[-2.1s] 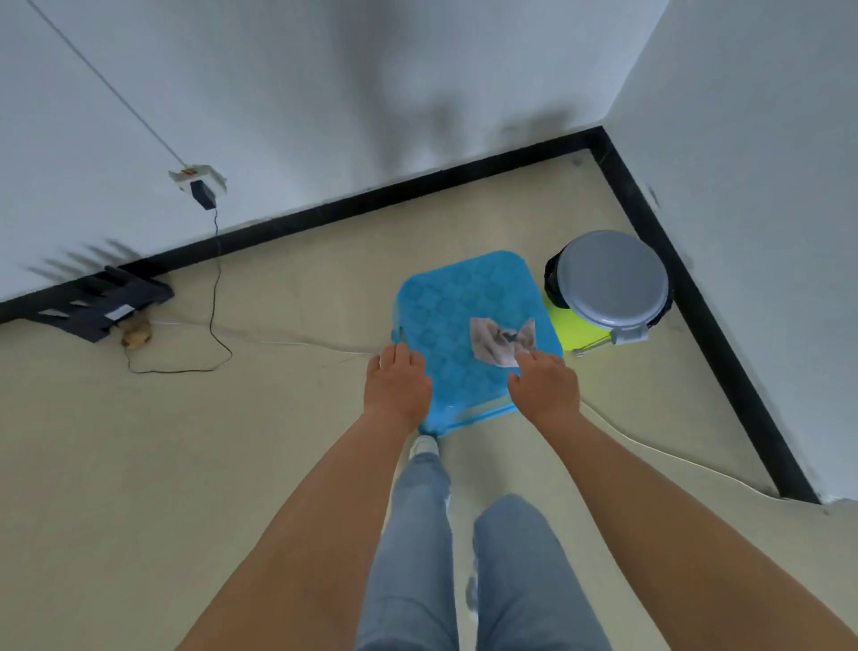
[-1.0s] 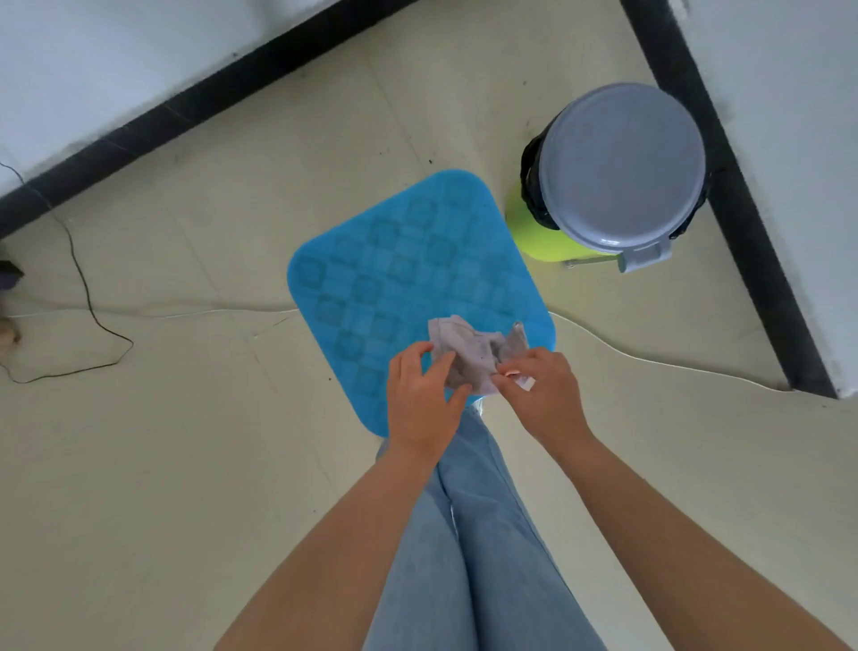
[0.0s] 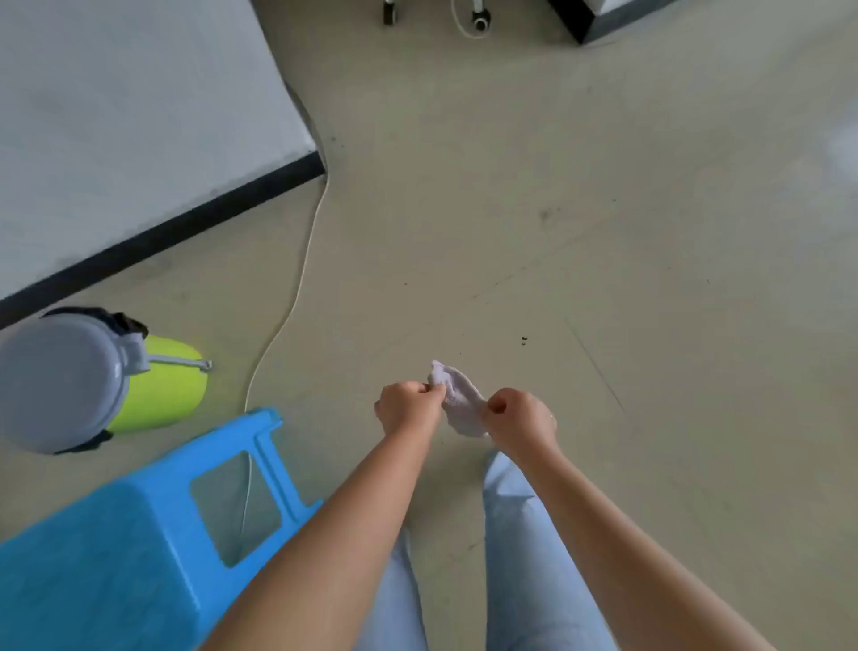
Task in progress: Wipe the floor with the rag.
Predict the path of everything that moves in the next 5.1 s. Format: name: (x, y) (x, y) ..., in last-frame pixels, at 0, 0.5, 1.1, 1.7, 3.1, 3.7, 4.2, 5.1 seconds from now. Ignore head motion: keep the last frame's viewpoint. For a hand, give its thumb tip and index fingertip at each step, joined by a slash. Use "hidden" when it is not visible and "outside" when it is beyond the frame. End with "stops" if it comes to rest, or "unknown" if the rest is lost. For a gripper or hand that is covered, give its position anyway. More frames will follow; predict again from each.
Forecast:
light purple rag: (460, 400) (791, 310) outside outside (855, 41) (831, 52) (799, 80) outside
left hand: (439, 381)/(438, 404) (794, 293)/(813, 284) outside outside (857, 46)/(853, 52) (814, 81)/(789, 90) (808, 82)/(787, 85) (813, 80)/(797, 72)
right hand: (494, 411)/(479, 422) (841, 316)/(819, 321) outside outside outside (839, 55)/(829, 49) (819, 91)/(805, 81) outside/(857, 61)

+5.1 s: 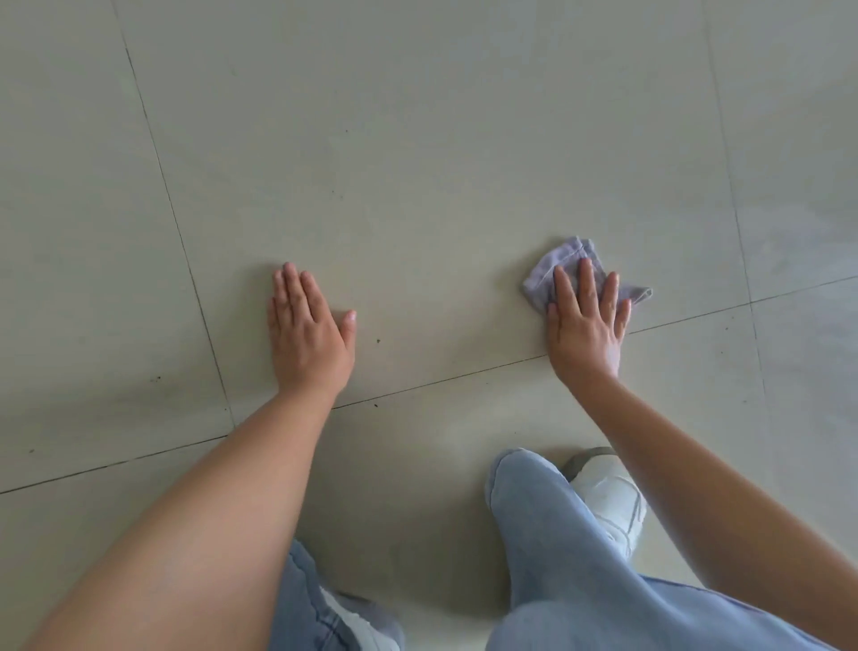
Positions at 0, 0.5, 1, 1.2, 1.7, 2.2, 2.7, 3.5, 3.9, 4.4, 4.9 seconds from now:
light purple rag: (574, 279) (596, 284) (403, 173) (437, 249) (300, 206) (432, 20) (428, 130) outside (181, 46) (313, 301) (575, 100)
left hand: (344, 306)/(293, 264) (311, 292)/(254, 254) (305, 252)/(266, 216) (284, 255)/(264, 245) (202, 242)/(181, 238) (196, 196)/(180, 174) (201, 211)/(196, 211) (207, 216)/(198, 208) (208, 218)/(194, 210) (198, 202)/(166, 156) (373, 261)/(352, 254)
right hand: (551, 302)/(555, 271) (564, 303)/(568, 275) (382, 198)/(376, 160) (417, 262)/(420, 259) (286, 239)/(266, 210) (405, 47)/(414, 2) (406, 150)/(408, 140) outside (169, 80)/(146, 41) (313, 325)/(302, 318) (543, 113)/(557, 76)

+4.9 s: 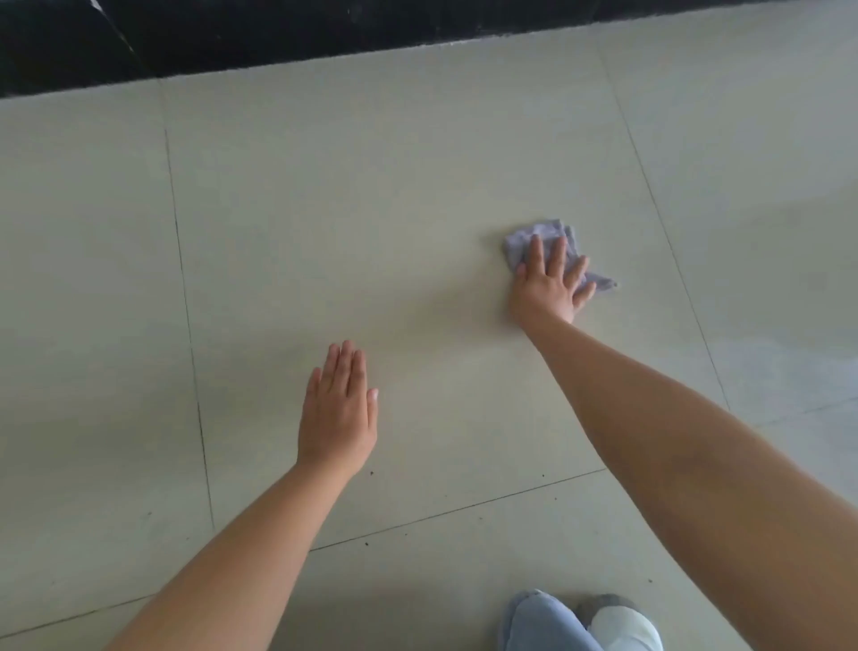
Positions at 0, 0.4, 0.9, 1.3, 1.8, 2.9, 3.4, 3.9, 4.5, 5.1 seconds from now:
light purple rag: (548, 255) (564, 390) (550, 284) (639, 375) (674, 316) (630, 144) (528, 215) (434, 148) (711, 265) (747, 364)
left hand: (369, 396)/(350, 384) (413, 353)/(388, 310) (425, 352)/(400, 314) (436, 338)/(411, 290) (446, 328)/(417, 284) (389, 244)/(372, 211) (396, 255)/(372, 247) (400, 251)/(374, 243) (421, 241)/(397, 201) (536, 345)/(508, 332)
right hand: (521, 265)/(531, 235) (546, 413)/(535, 393) (528, 301)/(530, 267) (612, 388)/(624, 364) (643, 318)/(661, 298) (605, 142)/(616, 122) (503, 234)/(496, 234) (408, 172)/(396, 149) (681, 268)/(693, 248) (716, 379)/(717, 356)

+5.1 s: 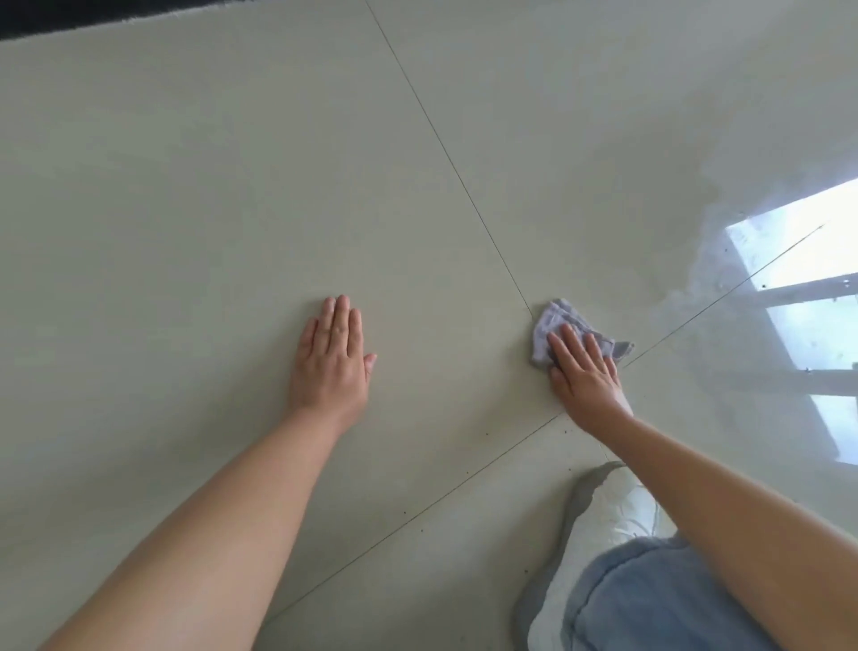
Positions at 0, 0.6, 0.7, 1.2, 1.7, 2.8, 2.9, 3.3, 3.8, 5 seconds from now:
light purple rag: (571, 337) (501, 388) (540, 383) (463, 309) (604, 232) (644, 202) (618, 223) (686, 263) (521, 255) (522, 27)
left hand: (368, 373)/(343, 359) (371, 352)/(342, 319) (370, 345)/(343, 302) (369, 360)/(340, 334) (348, 397)/(333, 345) (508, 256)/(479, 218) (517, 255)/(491, 218) (514, 265)/(482, 224) (446, 231)/(417, 194) (436, 221)/(393, 189)
right hand: (545, 362)/(549, 330) (483, 410)/(476, 407) (513, 408)/(509, 387) (439, 334)/(425, 297) (581, 238)/(587, 214) (623, 219)/(611, 195) (601, 244)/(586, 217) (670, 279)/(660, 259) (522, 282)/(487, 264) (512, 48)/(489, 18)

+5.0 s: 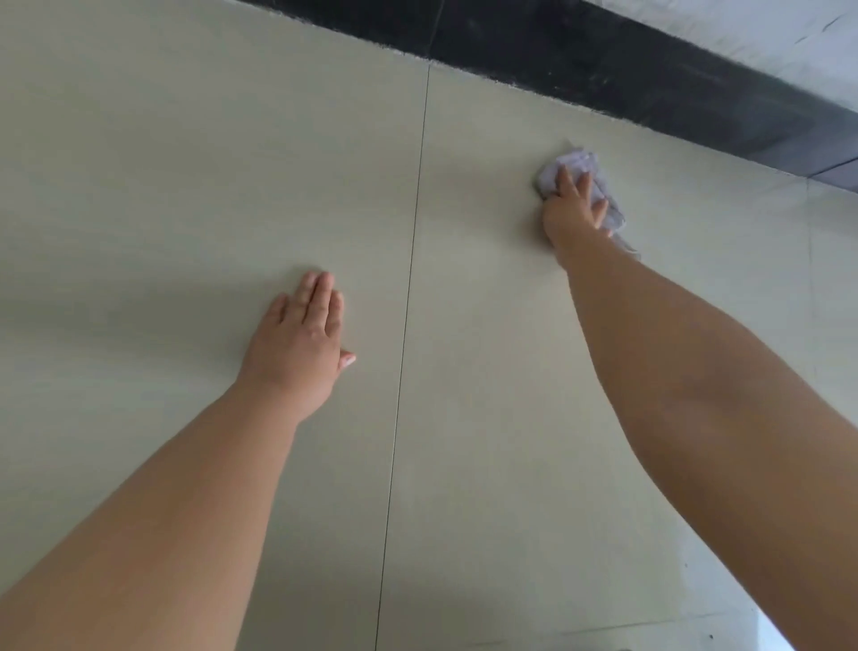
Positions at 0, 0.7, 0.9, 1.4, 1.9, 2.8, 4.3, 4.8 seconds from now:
light purple rag: (581, 195) (617, 258) (519, 204) (599, 442) (668, 437) (752, 411) (595, 313) (726, 449)
left hand: (349, 342)/(329, 279) (349, 342)/(329, 279) (349, 343)/(328, 278) (360, 344)/(354, 279) (514, 443)/(525, 378) (534, 445)/(545, 363) (497, 529)/(475, 427) (570, 438)/(555, 371)
right hand: (557, 209)/(553, 166) (584, 267)/(586, 233) (484, 220)/(477, 183) (574, 471)/(550, 442) (630, 448)/(625, 405) (718, 414)/(736, 381) (575, 343)/(551, 306) (724, 488)/(665, 428)

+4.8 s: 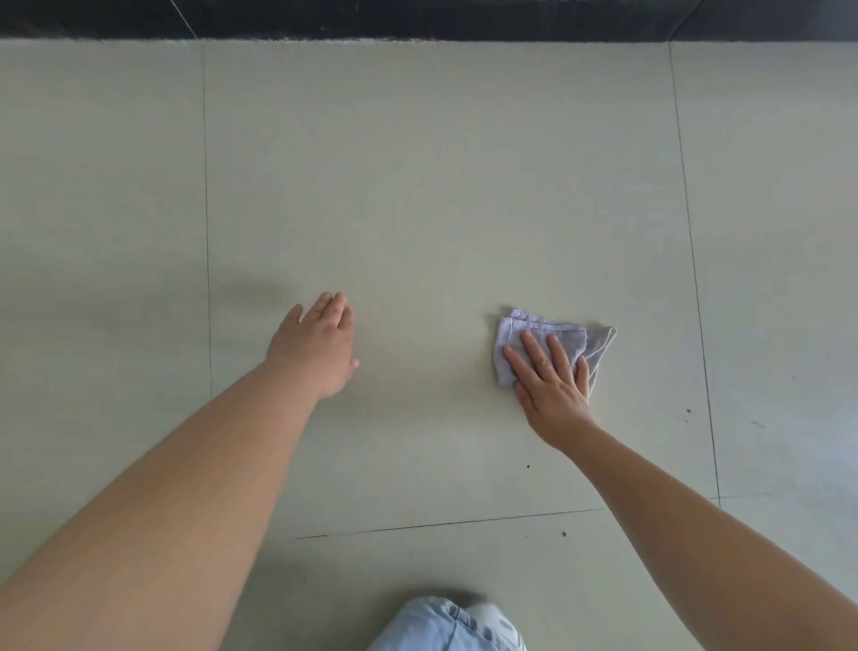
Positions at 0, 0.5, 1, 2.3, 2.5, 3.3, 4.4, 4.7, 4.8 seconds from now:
light purple rag: (547, 349) (548, 350) (543, 350) (619, 269) (560, 348) (549, 395) (643, 312) (749, 333) (775, 340)
left hand: (356, 354)/(349, 297) (393, 341)/(396, 281) (432, 368)/(440, 282) (443, 432)/(426, 350) (467, 393)/(451, 314) (481, 385)/(462, 309) (455, 405)/(439, 339) (548, 332)/(538, 270) (564, 333)/(553, 271)
right hand: (522, 384)/(508, 341) (519, 378)/(507, 337) (524, 381)/(509, 340) (592, 281)/(589, 249) (543, 382)/(521, 349) (531, 436)/(512, 407) (631, 326)/(623, 293) (751, 331)/(745, 316) (779, 344)/(769, 333)

